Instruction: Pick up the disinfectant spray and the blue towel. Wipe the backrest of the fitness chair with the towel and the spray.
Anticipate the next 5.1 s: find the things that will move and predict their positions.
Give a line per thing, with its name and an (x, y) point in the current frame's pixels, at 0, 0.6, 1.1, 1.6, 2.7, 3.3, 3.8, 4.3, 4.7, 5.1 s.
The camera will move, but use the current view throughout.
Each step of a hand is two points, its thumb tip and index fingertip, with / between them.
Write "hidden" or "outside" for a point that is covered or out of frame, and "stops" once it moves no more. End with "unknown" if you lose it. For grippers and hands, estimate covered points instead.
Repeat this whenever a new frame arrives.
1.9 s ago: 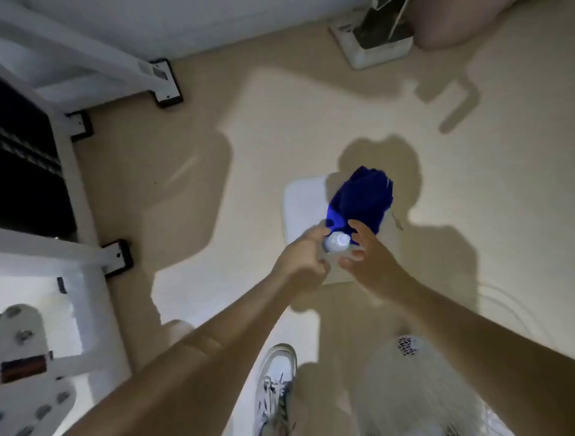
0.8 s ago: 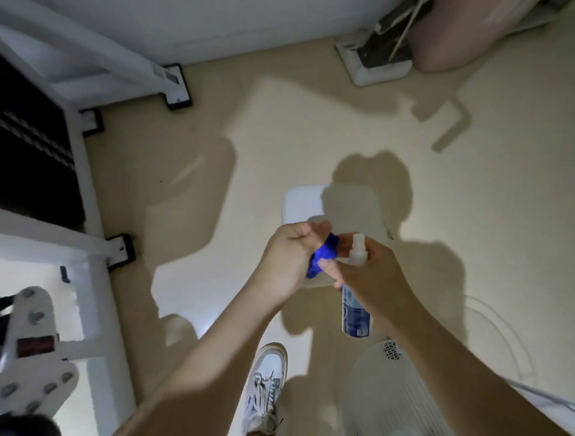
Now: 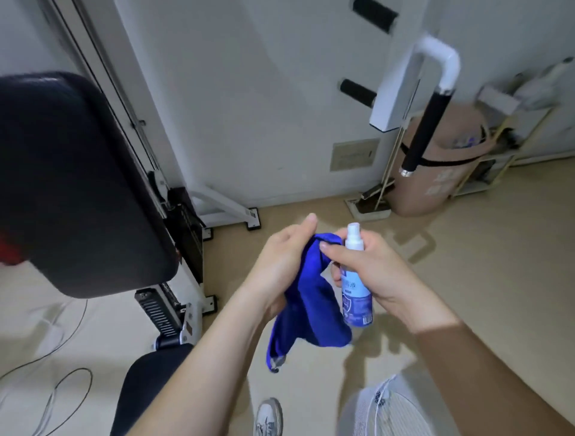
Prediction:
blue towel: (310, 301) (113, 339) outside outside outside outside outside outside outside outside
small spray bottle with blue label: (356, 279) (167, 286) outside outside outside outside outside outside outside outside
left hand: (324, 219)/(327, 249) (28, 200)/(100, 219) outside outside outside outside outside outside outside outside
right hand: (320, 246)/(328, 251) (93, 228)/(106, 240) outside outside outside outside outside outside outside outside

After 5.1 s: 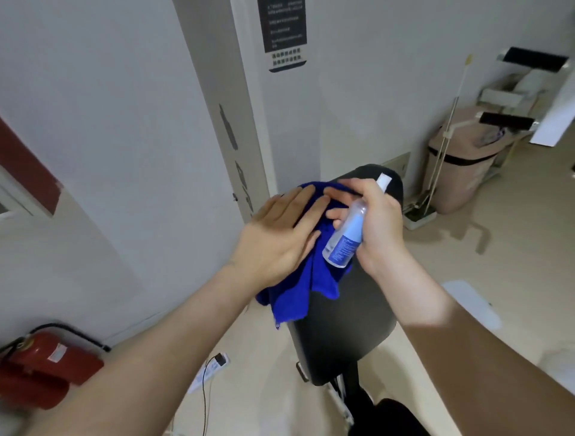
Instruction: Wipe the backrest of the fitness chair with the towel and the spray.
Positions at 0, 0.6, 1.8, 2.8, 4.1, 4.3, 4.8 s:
blue towel: (305, 261) (314, 252) (326, 254) (387, 227) (394, 218) (393, 267) (405, 234)
small spray bottle with blue label: (351, 228) (374, 249) (452, 262) (458, 260) (474, 303) (480, 314) (479, 324)
left hand: (316, 225)/(318, 195) (312, 259)/(303, 210) (312, 197)/(305, 213) (391, 173)/(393, 152) (384, 200)/(396, 172) (401, 257)/(405, 240) (409, 211)/(410, 205)
right hand: (345, 186)/(336, 190) (363, 199)/(360, 222) (428, 208)/(432, 245) (426, 222)/(425, 231) (443, 252)/(453, 288) (452, 265)/(451, 296) (475, 270)/(475, 303)

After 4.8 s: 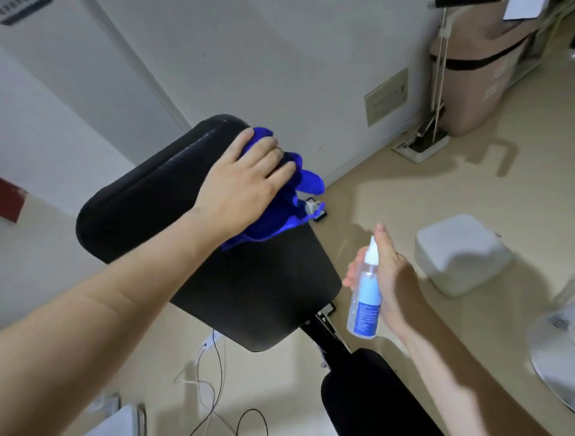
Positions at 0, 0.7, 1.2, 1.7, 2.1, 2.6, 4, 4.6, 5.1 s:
blue towel: (277, 196) (309, 370) (277, 311) (303, 291) (332, 293) (312, 277) (250, 348) (269, 336) (232, 313)
small spray bottle with blue label: (367, 292) (325, 301) (373, 351) (362, 347) (365, 345) (342, 353) (274, 369) (300, 342) (260, 310)
left hand: (270, 168)/(283, 158) (345, 340)/(329, 316) (266, 304)/(278, 285) (309, 274)/(321, 265) (321, 316)/(335, 306) (321, 271)/(327, 253) (239, 349)/(247, 349) (261, 341)/(260, 348) (231, 325)/(223, 333)
right hand: (372, 225)/(362, 268) (323, 244)/(311, 306) (359, 296)/(364, 345) (360, 301)/(352, 347) (366, 300)/(356, 339) (338, 314)/(330, 350) (258, 355)/(258, 355) (288, 332)/(291, 331) (247, 307)/(244, 309)

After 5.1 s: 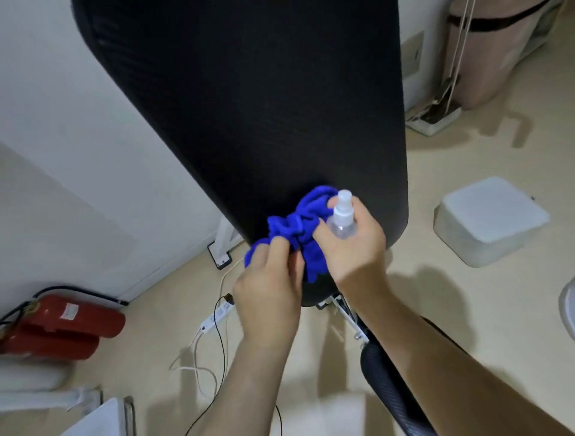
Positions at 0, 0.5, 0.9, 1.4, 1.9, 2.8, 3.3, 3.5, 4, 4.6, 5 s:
blue towel: (298, 232) (261, 99) (367, 234) (367, 58) outside outside outside outside outside (159, 29) outside
small spray bottle with blue label: (343, 225) (328, 93) (397, 249) (417, 70) outside outside outside outside outside (195, 14) outside
left hand: (296, 251)/(286, 261) (240, 116)/(224, 111) (343, 286)/(352, 253) (328, 87)/(342, 53) outside outside (72, 17)/(103, 26) (109, 68)/(121, 69) outside (141, 91)/(157, 87) outside
right hand: (317, 226)/(323, 220) (287, 92)/(295, 70) (372, 232)/(379, 227) (401, 39)/(390, 35) outside outside outside outside outside outside outside

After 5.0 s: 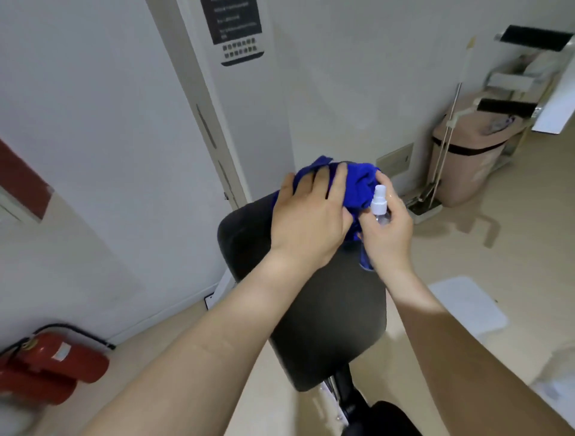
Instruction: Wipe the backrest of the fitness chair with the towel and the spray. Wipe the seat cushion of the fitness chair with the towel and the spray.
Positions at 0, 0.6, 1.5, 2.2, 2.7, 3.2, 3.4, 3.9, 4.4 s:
blue towel: (341, 191) (359, 252) (341, 379) outside outside outside outside outside (406, 427)
small spray bottle with blue label: (374, 227) (397, 288) (367, 384) outside outside outside outside outside outside
left hand: (334, 207)/(330, 173) (337, 258)/(342, 241) (314, 389)/(336, 372) outside outside outside outside outside/(378, 433) outside/(420, 421)
right hand: (361, 208)/(366, 176) (379, 264)/(380, 260) (353, 378)/(353, 374) outside outside outside outside outside outside

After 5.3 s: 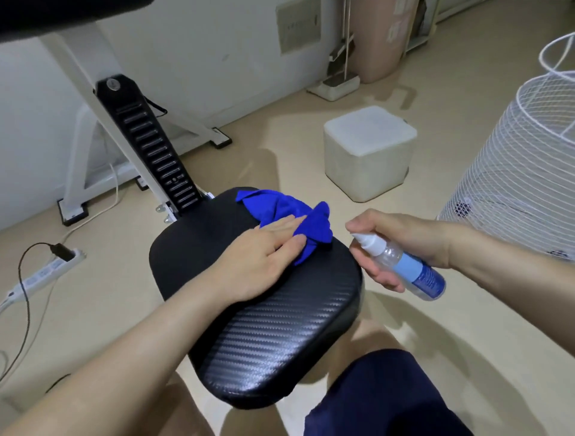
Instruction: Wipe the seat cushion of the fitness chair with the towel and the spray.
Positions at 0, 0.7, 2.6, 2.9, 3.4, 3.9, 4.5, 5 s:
blue towel: (287, 218) (328, 243) (301, 239) (242, 213) (185, 257) (253, 200) (241, 189) (363, 267)
small spray bottle with blue label: (404, 267) (430, 283) (367, 347) (383, 310) (331, 302) (304, 210) (314, 199) (368, 227)
left hand: (305, 236)/(320, 225) (358, 287)/(365, 265) (345, 276)/(368, 256) (265, 229)/(271, 207) (189, 279)/(200, 250) (294, 234)/(298, 226) (249, 184)/(263, 185) (359, 259)/(373, 264)
right hand: (342, 229)/(372, 269) (383, 230)/(395, 279) (329, 272)/(333, 327) (356, 230)/(348, 280) (237, 248)/(265, 275) (256, 204)/(259, 203) (265, 173)/(288, 189) (309, 173)/(332, 218)

